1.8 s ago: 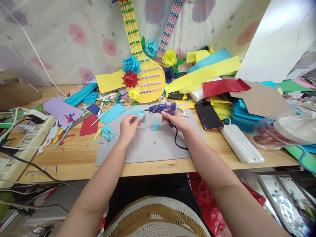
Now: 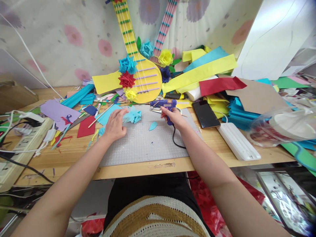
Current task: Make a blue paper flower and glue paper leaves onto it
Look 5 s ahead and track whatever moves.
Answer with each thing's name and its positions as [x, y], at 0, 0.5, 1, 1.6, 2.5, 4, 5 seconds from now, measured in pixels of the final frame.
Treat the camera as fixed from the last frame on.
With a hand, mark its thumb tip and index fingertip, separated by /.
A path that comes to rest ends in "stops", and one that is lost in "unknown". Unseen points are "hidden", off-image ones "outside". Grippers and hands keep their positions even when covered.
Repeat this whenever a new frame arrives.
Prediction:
dark blue hot glue gun: [165, 105] [165, 104] [166, 104] [167, 103] [167, 104] [164, 107] [159, 114]
left hand: [123, 127]/[128, 108] [124, 126]/[132, 109] [134, 120]/[131, 103] [128, 115]/[129, 102] [150, 126]/[153, 125] [142, 119]/[141, 120] [142, 120]/[138, 120]
right hand: [162, 107]/[163, 116] [161, 107]/[163, 116] [162, 106]/[164, 116] [163, 105]/[164, 113] [162, 106]/[162, 114] [161, 111]/[164, 118] [157, 120]/[163, 122]

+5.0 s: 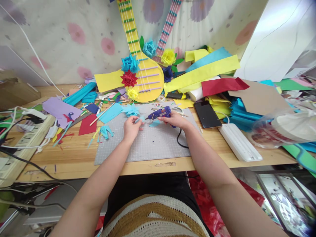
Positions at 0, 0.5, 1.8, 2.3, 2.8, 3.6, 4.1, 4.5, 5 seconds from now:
dark blue hot glue gun: [161, 113] [161, 113] [169, 105] stops
small blue paper petal: [141, 119] [142, 120] [127, 116] hidden hidden hidden hidden hidden hidden
left hand: [143, 119]/[139, 119] [144, 120]/[140, 120] [129, 114]/[126, 112] [125, 109]/[125, 107] [126, 114]/[131, 109] [122, 120]/[130, 101] [122, 120]/[131, 102] [121, 120]/[129, 102] [134, 119]/[127, 98]
right hand: [158, 119]/[164, 121] [159, 118]/[164, 120] [164, 107]/[168, 115] stops

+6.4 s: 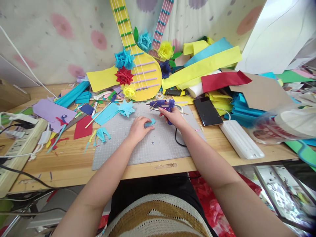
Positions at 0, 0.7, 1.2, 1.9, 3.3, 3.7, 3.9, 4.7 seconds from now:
dark blue hot glue gun: [163, 105] [162, 105] [160, 106] [159, 107] [159, 106] [158, 107] [157, 107] [162, 104]
small blue paper petal: hidden [153, 119] [152, 120] [151, 120] [152, 118] [152, 118] [150, 119] [145, 119]
left hand: [153, 127]/[151, 123] [150, 120]/[150, 121] [153, 121]/[149, 115] [152, 120]/[148, 114] [152, 120]/[150, 118] [150, 118]/[149, 118] [148, 118]/[148, 117] [144, 118]/[143, 116]
right hand: [159, 108]/[161, 115] [155, 114]/[158, 113] [153, 118]/[158, 114] [151, 118]/[156, 115] [152, 119]/[156, 116] [152, 120]/[156, 116] [152, 119]/[157, 116] [156, 113]/[159, 113]

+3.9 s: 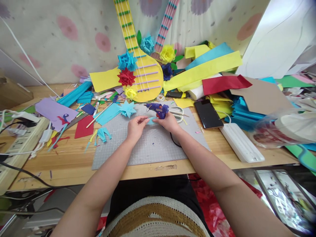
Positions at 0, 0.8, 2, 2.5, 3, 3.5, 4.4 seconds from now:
dark blue hot glue gun: [159, 108] [163, 106] [161, 114] [160, 114] [160, 114] [160, 113] [168, 105]
small blue paper petal: [151, 120] [146, 120] [142, 120] [142, 120] [143, 121] [144, 121] [124, 114]
left hand: [149, 119]/[149, 118] [145, 119]/[144, 117] [141, 119]/[139, 120] [142, 119]/[140, 120] [142, 119]/[140, 120] [142, 120]/[141, 121] [126, 112]/[123, 110]
right hand: [153, 120]/[157, 117] [157, 114]/[160, 114] [160, 118]/[163, 120] [158, 119]/[159, 119] [158, 119]/[159, 117] [158, 118]/[160, 118] [163, 107]/[166, 116]

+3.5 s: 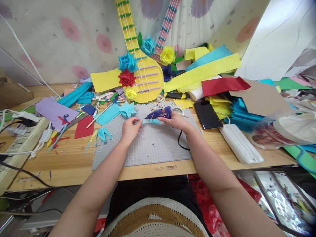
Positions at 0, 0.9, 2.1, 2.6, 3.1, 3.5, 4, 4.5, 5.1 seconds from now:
dark blue hot glue gun: [160, 113] [168, 105] stops
small blue paper petal: [144, 121] [125, 115] hidden hidden hidden hidden hidden hidden hidden
left hand: [143, 120]/[141, 121] [126, 113]/[123, 110] [123, 111]/[131, 107] [120, 116]/[128, 102] [117, 119]/[127, 102] [120, 119]/[130, 103] [120, 120]/[130, 104] [128, 119]/[125, 99] [112, 112]/[106, 97]
right hand: [158, 119]/[160, 119] [163, 108]/[166, 117] stops

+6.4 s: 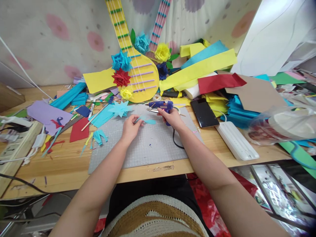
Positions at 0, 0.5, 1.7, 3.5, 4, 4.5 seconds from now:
dark blue hot glue gun: [162, 105] [162, 111] [158, 112] hidden hidden hidden
left hand: [143, 119]/[141, 118] [140, 119]/[139, 119] [142, 119]/[142, 121] [120, 111]/[121, 112] [126, 112]/[123, 114] [127, 119]/[123, 101]
right hand: [158, 108]/[159, 115] [160, 116]/[164, 119] [156, 117]/[159, 118] unknown

